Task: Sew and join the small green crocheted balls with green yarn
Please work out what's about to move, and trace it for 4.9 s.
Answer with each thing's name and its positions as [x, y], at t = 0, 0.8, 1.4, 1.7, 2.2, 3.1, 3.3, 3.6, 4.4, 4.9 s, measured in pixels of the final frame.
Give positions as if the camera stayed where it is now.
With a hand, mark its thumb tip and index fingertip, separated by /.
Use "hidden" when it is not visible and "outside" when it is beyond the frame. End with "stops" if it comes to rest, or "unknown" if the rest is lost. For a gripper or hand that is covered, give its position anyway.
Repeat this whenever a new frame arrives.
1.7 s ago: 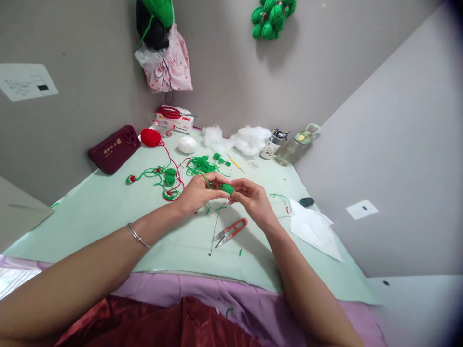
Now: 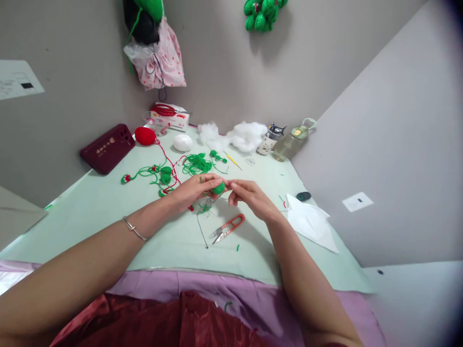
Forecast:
small green crocheted ball: [218, 188] [216, 185] [213, 182] [214, 183] [226, 192] [223, 187] [221, 182] [221, 179] [218, 172] [218, 175]
sewing needle with dark green thread: [226, 187] [226, 188] [291, 170] [258, 174] [234, 192] [236, 188] [228, 187] [225, 186] stops
left hand: [225, 181]/[227, 187] [223, 177]/[225, 184] [218, 172]/[219, 180] [219, 174]/[224, 178] [223, 193]/[232, 188] [223, 193]/[225, 183] [224, 191]/[221, 179] [223, 186]/[223, 174] [220, 178]/[216, 170] [222, 180]/[216, 172]
right hand: [232, 184]/[227, 192] [230, 188]/[222, 196] [294, 162]/[294, 172] [260, 169]/[254, 170] [234, 188]/[235, 200] [239, 179]/[237, 191] [231, 187]/[227, 196] [226, 189]/[219, 196] [227, 186]/[227, 189] [225, 187]/[226, 192]

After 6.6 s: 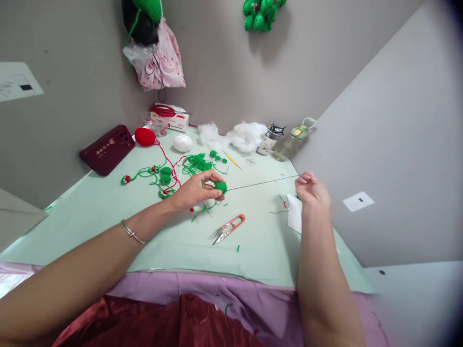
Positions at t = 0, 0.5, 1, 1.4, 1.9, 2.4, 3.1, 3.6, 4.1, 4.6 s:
sewing needle with dark green thread: hidden [227, 191] [274, 170] [258, 171] [228, 186] [225, 189] [225, 186] [231, 185] [300, 174] [227, 195]
left hand: [224, 194]/[221, 185] [224, 191]/[222, 183] [225, 197]/[222, 189] [222, 189]/[224, 181] [221, 182]/[220, 175] [221, 185]/[218, 175] [224, 190]/[220, 181] [226, 196]/[229, 186] [223, 191]/[227, 186] [223, 188]/[222, 182]

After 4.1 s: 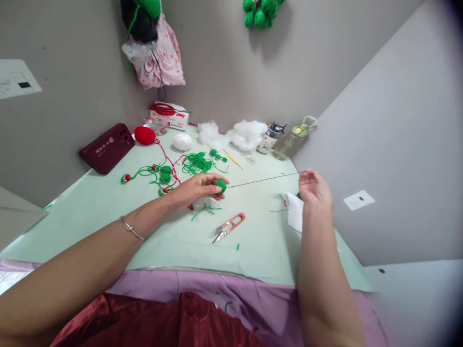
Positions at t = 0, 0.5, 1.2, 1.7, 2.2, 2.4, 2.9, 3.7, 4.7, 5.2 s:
small green crocheted ball: [220, 186] [221, 185] [216, 186] [218, 181] [184, 153] [175, 150] [175, 151] [203, 179] [202, 181] [197, 175]
sewing needle with dark green thread: [301, 173] [227, 193] [267, 171] [264, 176] [293, 176] [304, 179] [302, 178] [233, 178] [227, 183] [236, 178]
left hand: [223, 189]/[227, 185] [223, 186]/[222, 181] [218, 186]/[219, 185] [219, 182]/[225, 178] [182, 146]/[186, 149] [173, 143]/[174, 146] [175, 144]/[178, 143] [215, 179]/[215, 181] [220, 181]/[215, 185] [214, 176]/[209, 179]
right hand: [313, 166]/[321, 170] [226, 202]/[222, 200] [270, 169]/[268, 173] [268, 174]/[263, 163] [292, 169]/[298, 172] [306, 175]/[313, 179] [302, 173]/[307, 173] [232, 184]/[232, 186] [226, 186]/[224, 183] [234, 181]/[238, 187]

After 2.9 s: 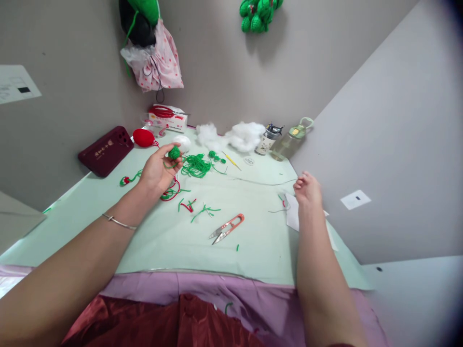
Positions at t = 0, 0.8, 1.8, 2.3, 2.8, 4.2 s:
small green crocheted ball: [174, 153] [202, 181] [201, 182] [196, 177] hidden [192, 169]
sewing needle with dark green thread: [300, 178] [232, 180] [225, 184] [235, 180] [233, 179] [307, 171]
left hand: [174, 147]/[177, 146] [214, 181]/[214, 183] [218, 183]/[214, 186] [213, 178]/[208, 181] [214, 173]/[211, 175] [202, 165]/[199, 164]
right hand: [300, 174]/[304, 173] [231, 185]/[231, 187] [225, 188]/[223, 185] [233, 183]/[237, 189] [232, 183]/[231, 187] [309, 165]/[312, 173]

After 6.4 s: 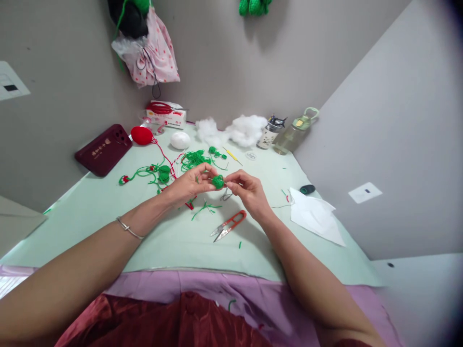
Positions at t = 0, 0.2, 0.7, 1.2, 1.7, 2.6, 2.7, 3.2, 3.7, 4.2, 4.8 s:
small green crocheted ball: [218, 182] [219, 183] [220, 183] [219, 185] [178, 155] [220, 177] [220, 176] [221, 175] [220, 177] [213, 165] [215, 168]
sewing needle with dark green thread: [224, 182] [224, 182] [226, 180] [223, 184] [349, 149] [227, 181] [226, 181] [226, 181] [225, 182] [233, 183] [226, 177]
left hand: [219, 187]/[215, 177] [221, 190]/[216, 179] [221, 190]/[217, 179] [226, 192]/[216, 183] [187, 162]/[183, 156] [225, 184]/[224, 170] [224, 182]/[226, 167] [223, 184]/[222, 168] [224, 184]/[220, 173] [212, 166]/[213, 163] [218, 173]/[213, 165]
right hand: [226, 184]/[225, 184] [224, 183]/[226, 186] [229, 181]/[226, 182] [226, 185]/[223, 189] [347, 151]/[350, 158] [225, 186]/[223, 182] [228, 183]/[227, 187] [229, 183]/[227, 188] [227, 184]/[226, 190] [245, 174]/[239, 157] [234, 182]/[229, 186]

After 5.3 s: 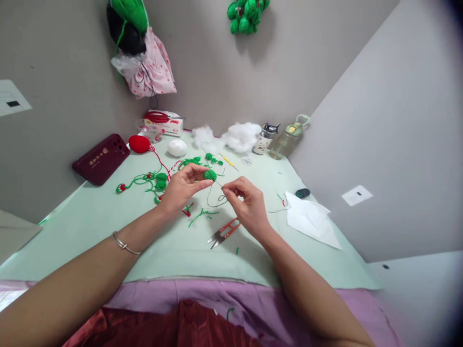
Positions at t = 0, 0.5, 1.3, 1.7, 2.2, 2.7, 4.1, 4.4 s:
small green crocheted ball: [210, 175] [214, 181] [214, 181] [214, 181] [213, 186] [217, 190] [214, 195] [211, 192]
sewing needle with dark green thread: [220, 185] [219, 186] [218, 186] [218, 187] [219, 189] [225, 187] [304, 169] [281, 173]
left hand: [213, 182]/[207, 173] [216, 182]/[210, 178] [216, 182]/[210, 178] [218, 185]/[210, 181] [218, 193]/[213, 186] [221, 198]/[219, 190] [211, 203]/[218, 200] [216, 196]/[215, 195]
right hand: [227, 190]/[224, 196] [221, 191]/[219, 191] [220, 190]/[219, 189] [220, 190]/[220, 191] [220, 190]/[222, 189] [228, 185]/[230, 188] [297, 159]/[307, 165] [284, 164]/[285, 159]

